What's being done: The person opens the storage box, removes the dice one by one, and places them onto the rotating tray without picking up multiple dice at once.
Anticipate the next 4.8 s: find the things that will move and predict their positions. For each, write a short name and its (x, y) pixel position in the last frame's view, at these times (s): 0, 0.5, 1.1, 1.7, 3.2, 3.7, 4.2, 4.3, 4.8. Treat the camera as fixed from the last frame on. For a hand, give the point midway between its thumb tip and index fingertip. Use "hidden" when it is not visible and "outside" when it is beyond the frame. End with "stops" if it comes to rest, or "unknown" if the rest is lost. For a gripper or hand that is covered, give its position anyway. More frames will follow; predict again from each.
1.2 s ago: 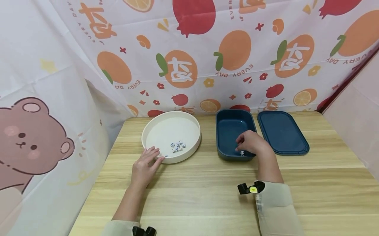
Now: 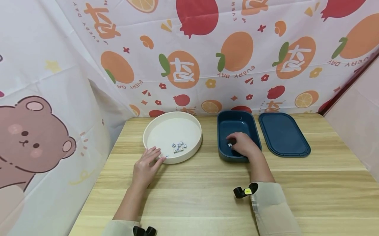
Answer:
small white die: (230, 145) (230, 147) (229, 141) (195, 139) (183, 144) hidden hidden hidden hidden
right hand: (219, 144) (221, 147) (219, 143) (185, 139) (170, 144) (172, 145) (187, 134) (192, 133) (223, 143)

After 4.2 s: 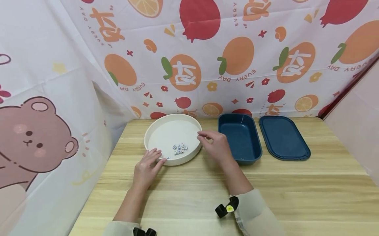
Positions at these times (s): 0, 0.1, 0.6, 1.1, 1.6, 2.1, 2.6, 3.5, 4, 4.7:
small white die: hidden hidden hidden hidden hidden (230, 155) (229, 152) (227, 139) (205, 136) (188, 141)
right hand: (188, 136) (193, 134) (223, 145) (221, 155) (221, 157) (219, 155) (219, 153) (216, 140) (193, 137) (176, 142)

